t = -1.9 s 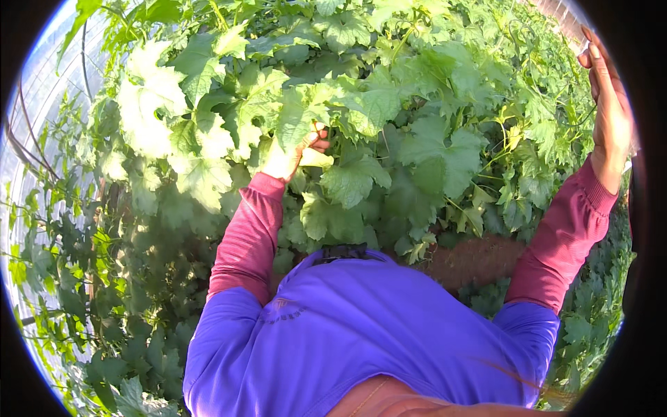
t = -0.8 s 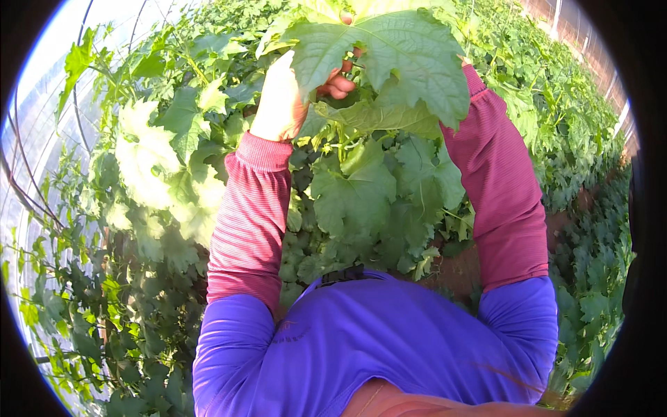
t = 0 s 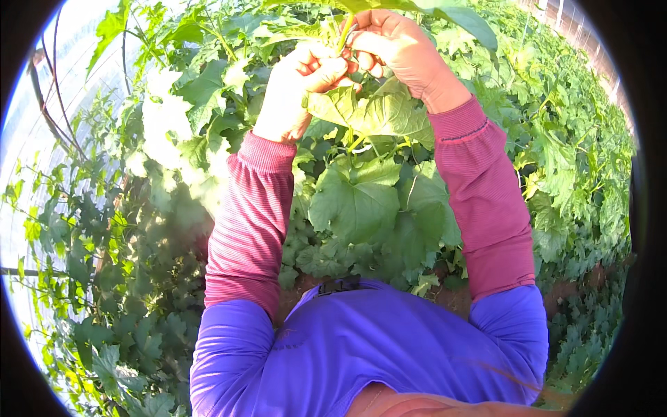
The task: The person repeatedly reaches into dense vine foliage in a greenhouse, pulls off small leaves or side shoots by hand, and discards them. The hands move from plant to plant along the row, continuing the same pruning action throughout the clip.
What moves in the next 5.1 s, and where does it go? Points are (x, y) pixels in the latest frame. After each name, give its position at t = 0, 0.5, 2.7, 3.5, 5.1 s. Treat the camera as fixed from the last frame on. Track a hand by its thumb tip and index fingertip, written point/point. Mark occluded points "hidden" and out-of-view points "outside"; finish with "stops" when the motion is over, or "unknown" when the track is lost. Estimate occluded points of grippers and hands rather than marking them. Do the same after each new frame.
leafy vine with pruned tip: (344, 63) (357, 68) (254, 148) (239, 157) (240, 155)
left hand: (337, 64)/(337, 58) (356, 55)/(355, 48) (267, 212)/(269, 202) (253, 194)/(260, 192) (243, 196)/(251, 179)
right hand: (350, 38)/(341, 36) (371, 28)/(362, 27) (258, 198)/(260, 194) (255, 177)/(253, 168) (239, 184)/(239, 180)

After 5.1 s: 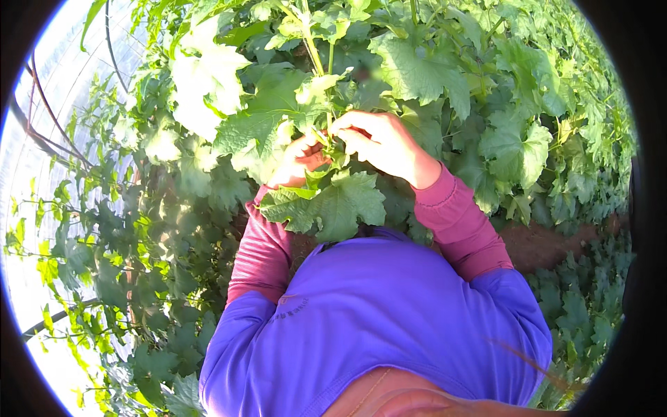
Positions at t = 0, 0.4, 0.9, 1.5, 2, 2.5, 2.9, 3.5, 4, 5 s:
leafy vine with pruned tip: (325, 104) (324, 103) (327, 103) (329, 94) (329, 96) (313, 88) (301, 117) (311, 136) (417, 59) (327, 37)
thin support twine: hidden hidden hidden hidden hidden hidden (278, 51) (341, 61) (389, 74) outside
left hand: (327, 154)/(333, 134) (331, 149)/(334, 131) (329, 150)/(337, 137) (349, 160)/(346, 166) (311, 117)/(311, 106) (314, 76)/(302, 63) (310, 118)/(314, 117) (310, 139)/(309, 133) (422, 43)/(432, 32) (325, 19)/(324, 13)
right hand: (343, 137)/(338, 133) (330, 148)/(331, 138) (339, 147)/(341, 139) (335, 124)/(343, 121) (338, 131)/(340, 129) (343, 149)/(343, 141) outside/(305, 5) unknown

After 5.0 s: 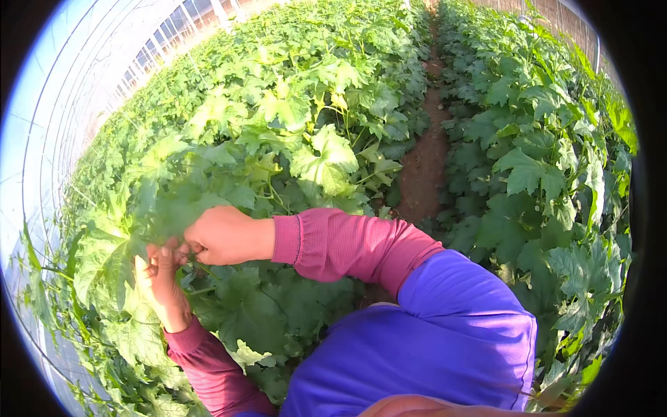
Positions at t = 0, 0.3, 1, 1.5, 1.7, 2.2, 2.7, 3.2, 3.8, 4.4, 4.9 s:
leafy vine with pruned tip: (172, 255) (167, 264) (167, 273) (173, 276) (184, 197) (201, 204) (201, 230) (166, 276) stops
tall vine with broad leaves: hidden hidden hidden hidden (155, 315) (165, 332) (162, 347) (211, 361) (206, 366) (174, 349) (179, 347)
thin support twine: (123, 232) (102, 228) (148, 244) hidden hidden hidden hidden hidden hidden hidden hidden
thin support twine: hidden hidden hidden hidden hidden hidden hidden (220, 350) (256, 360) hidden hidden
left hand: (161, 248)/(158, 245) (143, 265)/(144, 245) (141, 257)/(142, 238) (223, 305)/(214, 292) (205, 328)/(202, 320) (196, 311)/(193, 310) (182, 327)/(182, 321) (222, 366)/(240, 345) (256, 359)/(256, 357) (273, 355)/(262, 354) (216, 398)/(209, 386)
right hand: (200, 260)/(205, 245) (155, 232)/(155, 227) (167, 251)/(158, 239) (201, 282)/(199, 286) (196, 220)/(196, 206) (196, 203)/(196, 191) (198, 229)/(194, 222) (248, 340)/(242, 341) (237, 338)/(237, 336) (190, 359)/(189, 356) (194, 363)/(199, 349)

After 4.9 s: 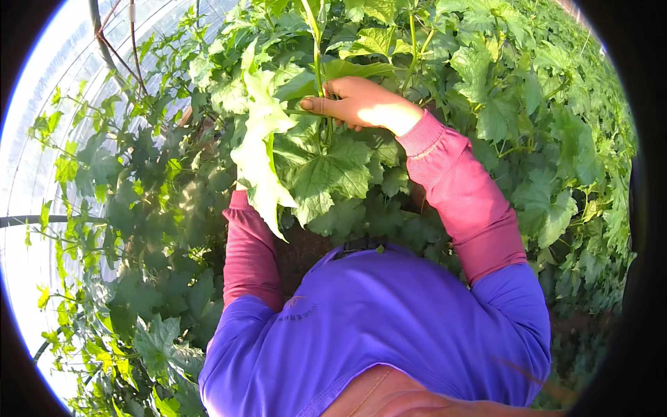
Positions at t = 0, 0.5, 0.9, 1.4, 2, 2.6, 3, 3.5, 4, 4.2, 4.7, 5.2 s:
tall vine with broad leaves: (320, 89) (330, 90) (316, 80) (304, 84) (305, 96) (307, 83) (312, 72) (315, 83) (330, 90) (321, 86) (335, 120) (352, 106)
thin support twine: hidden hidden hidden (315, 62) (313, 73) (317, 68) (321, 66) (333, 75) (346, 84) (340, 68) (326, 32) (356, 24)
left hand: (275, 141)/(286, 130) (308, 137)/(322, 127) (310, 128)/(322, 120) (316, 127)/(327, 119) (322, 131)/(327, 133) (301, 142)/(307, 147) (299, 135)/(308, 135) (318, 140)/(330, 142) (298, 115)/(302, 104) (299, 68)/(291, 48) (325, 141)/(328, 113) (345, 112)/(358, 99)
right hand: (311, 109)/(328, 110) (337, 123)/(329, 119) (321, 103)/(324, 108) (317, 103)/(312, 103) (320, 108)/(310, 108) (325, 106)/(316, 106) (335, 108)/(327, 108) (341, 107)/(334, 111) (346, 113)/(343, 116) (338, 119)/(329, 115) (351, 125)/(338, 103) (387, 118)/(369, 96)

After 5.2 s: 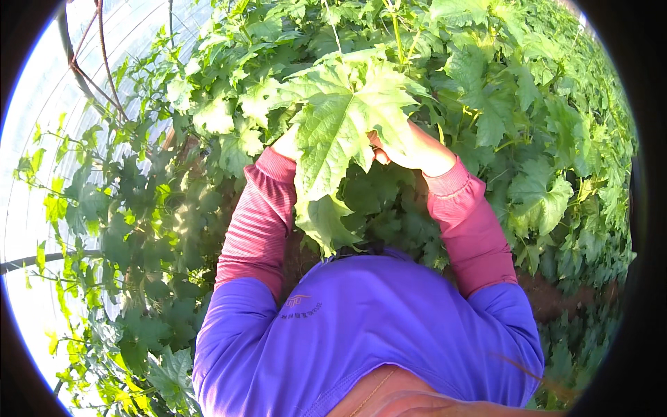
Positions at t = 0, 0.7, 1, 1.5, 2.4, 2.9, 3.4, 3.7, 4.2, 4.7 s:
tall vine with broad leaves: (339, 120) (357, 80) (382, 70) (301, 42) (342, 64) (344, 56) (262, 46) (248, 43) (295, 43) (320, 40)
thin support twine: (336, 33) (398, 98) (401, 111) (309, 78) outside outside outside outside outside outside
left hand: (332, 126)/(343, 111) (358, 74)/(368, 77) (372, 53)/(388, 59) (292, 36)/(304, 35) (352, 58)/(346, 49) (354, 45)/(356, 25) (299, 47)/(318, 35) (278, 54)/(299, 36) (313, 69)/(317, 41) (324, 73)/(333, 43)
right hand: (378, 132)/(357, 109) (404, 141)/(394, 156) (399, 149)/(398, 155) (450, 296)/(451, 289) outside (398, 47)/(395, 22) (307, 4)/(306, 9) (308, 55)/(316, 37) (326, 98)/(340, 81) (338, 103)/(338, 90)

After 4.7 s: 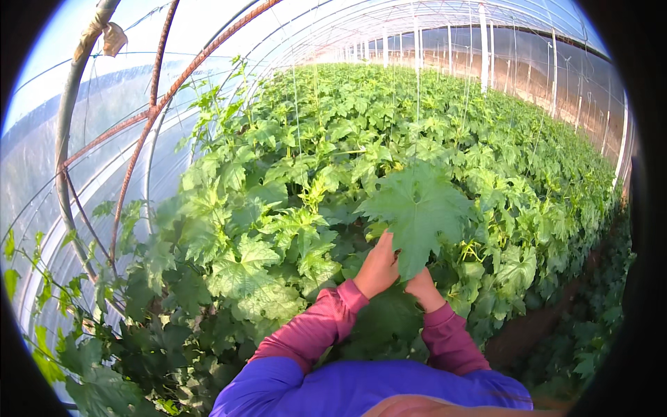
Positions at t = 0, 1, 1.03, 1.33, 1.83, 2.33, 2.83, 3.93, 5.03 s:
tall vine with broad leaves: (412, 235) (380, 275) stops
short leafy vine: (310, 214) (310, 214) (310, 214) (307, 255) (314, 279) (316, 307) (326, 288) (301, 260) (330, 320)
left hand: (401, 256)/(400, 230) (325, 324)/(329, 320) (317, 318)/(320, 314) (311, 266)/(308, 263) (314, 282)/(328, 294) (304, 314)/(320, 318) (318, 322)/(319, 316) (307, 321)/(313, 318) (321, 322)/(326, 320)
right hand: (395, 274)/(392, 264) (381, 379)/(368, 370) (376, 390)/(362, 382) (329, 376)/(319, 354) (381, 288)/(388, 277) (327, 331)/(329, 326) (331, 324)/(336, 318) (322, 330)/(320, 326) (338, 328)/(334, 327)

